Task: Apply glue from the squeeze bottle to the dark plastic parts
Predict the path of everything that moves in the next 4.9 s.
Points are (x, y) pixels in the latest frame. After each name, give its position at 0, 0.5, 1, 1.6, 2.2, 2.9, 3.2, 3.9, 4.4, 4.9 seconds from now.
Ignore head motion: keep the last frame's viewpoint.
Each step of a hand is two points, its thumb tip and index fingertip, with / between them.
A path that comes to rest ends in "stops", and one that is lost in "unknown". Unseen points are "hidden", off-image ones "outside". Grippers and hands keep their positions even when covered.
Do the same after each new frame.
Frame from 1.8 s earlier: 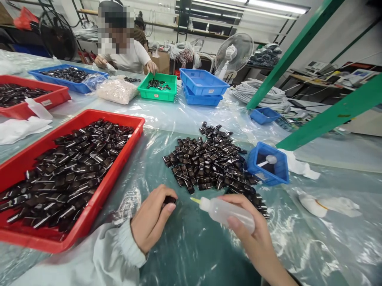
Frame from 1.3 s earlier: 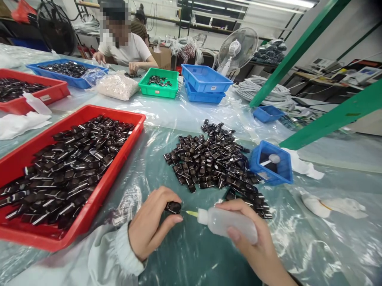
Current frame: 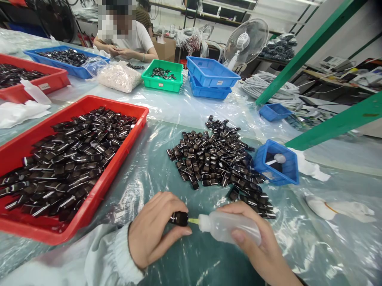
translucent glue squeeze bottle: (230, 227) (232, 226) (235, 228) (235, 228) (232, 208) (218, 193) stops
dark plastic part: (179, 218) (182, 212) (183, 217) (185, 221) (165, 190) (165, 192) (170, 198) (177, 210) (179, 218) hidden
left hand: (188, 227)/(188, 215) (187, 222)/(192, 209) (185, 222)/(192, 205) (186, 227)/(195, 209) (168, 195)/(174, 180) (168, 195)/(174, 183) (173, 202)/(179, 189) (179, 215)/(187, 198) (175, 221)/(188, 207) (149, 173)/(147, 148)
right hand: (231, 225)/(219, 214) (232, 229)/(221, 213) (236, 229)/(224, 212) (235, 228)/(222, 216) (234, 205)/(222, 197) (205, 211)/(201, 209) (181, 199)/(175, 203) (188, 213)/(188, 213) (182, 218)/(180, 213) (222, 192)/(233, 175)

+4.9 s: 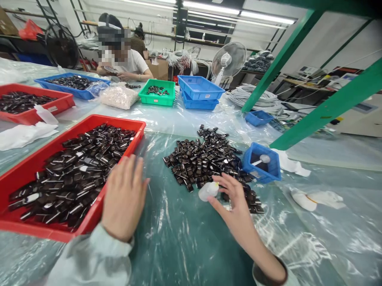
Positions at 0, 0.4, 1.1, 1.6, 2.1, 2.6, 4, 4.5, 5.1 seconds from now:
translucent glue squeeze bottle: (209, 191) (206, 192) (213, 192) (210, 196) (217, 207) stops
dark plastic part: hidden hidden (162, 186) (163, 203) (171, 190) (173, 197) (177, 211) (176, 209) (178, 203)
left hand: (147, 178)/(145, 156) (173, 164)/(178, 162) (165, 180)/(166, 188) (173, 199)/(162, 207) (172, 191)/(179, 185) (174, 198)/(180, 190) (180, 215)/(184, 205) (180, 213)/(184, 204) (175, 206)/(183, 195)
right hand: (212, 190)/(220, 175) (203, 197)/(205, 189) (211, 196)/(212, 187) (208, 201)/(206, 186) (217, 209)/(209, 197) (219, 205)/(215, 201) (221, 204)/(214, 203) (223, 207)/(216, 204) (221, 207)/(217, 201)

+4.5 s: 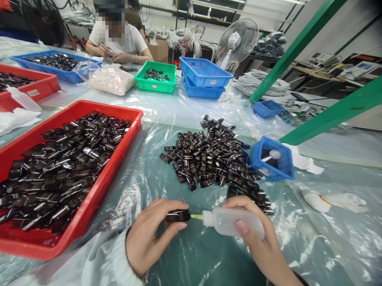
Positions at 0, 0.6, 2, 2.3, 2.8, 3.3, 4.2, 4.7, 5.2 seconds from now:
translucent glue squeeze bottle: (233, 222) (235, 220) (236, 219) (236, 220) (220, 194) (217, 194) stops
dark plastic part: (178, 215) (181, 208) (183, 214) (184, 215) (163, 187) (165, 187) (178, 207) (185, 223) hidden
left hand: (183, 219)/(188, 209) (177, 211)/(187, 198) (175, 215)/(187, 205) (175, 215)/(187, 206) (163, 190)/(168, 181) (163, 190)/(169, 180) (173, 209)/(183, 199) (178, 224)/(193, 214) (137, 171)/(138, 150)
right hand: (236, 217)/(226, 210) (233, 216)/(227, 207) (237, 213)/(226, 210) (236, 212)/(226, 210) (222, 196)/(216, 183) (222, 206)/(235, 200) (191, 211)/(193, 212) (193, 221)/(192, 214) (237, 197)/(244, 186)

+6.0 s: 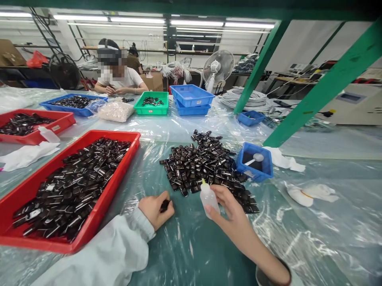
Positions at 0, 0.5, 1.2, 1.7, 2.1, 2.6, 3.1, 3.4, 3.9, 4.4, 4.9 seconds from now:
translucent glue squeeze bottle: (209, 200) (210, 210) (212, 214) (214, 214) (214, 216) (214, 217) (212, 217) (211, 220) (213, 220) (215, 220) (216, 220)
dark plastic part: (164, 206) (168, 198) (173, 210) (175, 218) (173, 220) (175, 223) (170, 221) (170, 220) (172, 226) (174, 229) (175, 230)
left hand: (169, 201)/(167, 205) (166, 197)/(173, 197) (174, 213)/(181, 204) (177, 222)/(184, 210) (177, 223)/(183, 211) (178, 225)/(184, 215) (177, 225)/(180, 212) (176, 225)/(179, 212) (178, 230)/(182, 218) (179, 233)/(184, 221) (179, 233)/(184, 222)
right hand: (206, 203)/(206, 190) (205, 213)/(204, 203) (208, 213)/(207, 205) (214, 213)/(211, 209) (213, 216)/(211, 210) (213, 216)/(210, 212) (212, 221)/(210, 211) (211, 228)/(209, 213) (212, 225)/(210, 214) (214, 225)/(210, 216) (215, 224)/(212, 217)

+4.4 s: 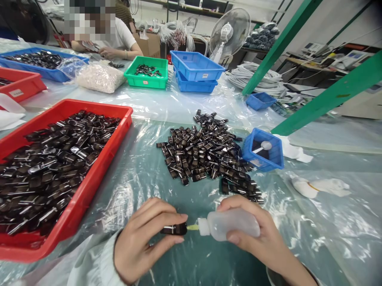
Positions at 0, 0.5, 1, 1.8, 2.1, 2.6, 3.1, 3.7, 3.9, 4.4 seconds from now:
translucent glue squeeze bottle: (230, 225) (231, 224) (228, 219) (228, 224) (224, 223) (226, 223) (223, 222) (224, 223) (224, 214) (210, 186)
dark plastic part: (175, 229) (176, 230) (174, 221) (175, 229) (173, 226) (176, 230) (175, 230) (176, 231) (172, 221) (144, 189)
left hand: (180, 234)/(187, 219) (180, 234)/(187, 221) (173, 227)/(183, 215) (178, 237)/(186, 217) (176, 233)/(183, 213) (176, 237)/(186, 214) (176, 238)/(186, 215) (177, 238)/(186, 216) (171, 226)/(180, 207) (144, 191)/(154, 178)
right hand: (228, 231)/(219, 215) (229, 229)/(221, 216) (224, 222)/(219, 209) (231, 233)/(220, 212) (227, 228)/(218, 210) (232, 229)/(220, 211) (229, 227)/(218, 210) (230, 226)/(217, 211) (229, 211)/(219, 202) (209, 191)/(215, 178)

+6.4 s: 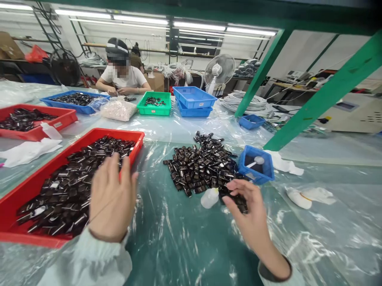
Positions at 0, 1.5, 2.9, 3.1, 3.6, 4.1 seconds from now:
translucent glue squeeze bottle: (209, 198) (209, 200) (221, 207) (221, 209) (219, 211) (218, 212)
dark plastic part: hidden (167, 200) (176, 202) (177, 205) (178, 208) (181, 216)
left hand: (136, 174)/(133, 159) (171, 187)/(171, 194) (174, 203)/(185, 198) (176, 208)/(186, 197) (178, 211)/(185, 203) (184, 220)/(189, 210)
right hand: (225, 195)/(234, 183) (207, 207)/(207, 196) (221, 207)/(214, 202) (222, 207)/(215, 209) (217, 208)/(213, 210) (222, 212)/(216, 209)

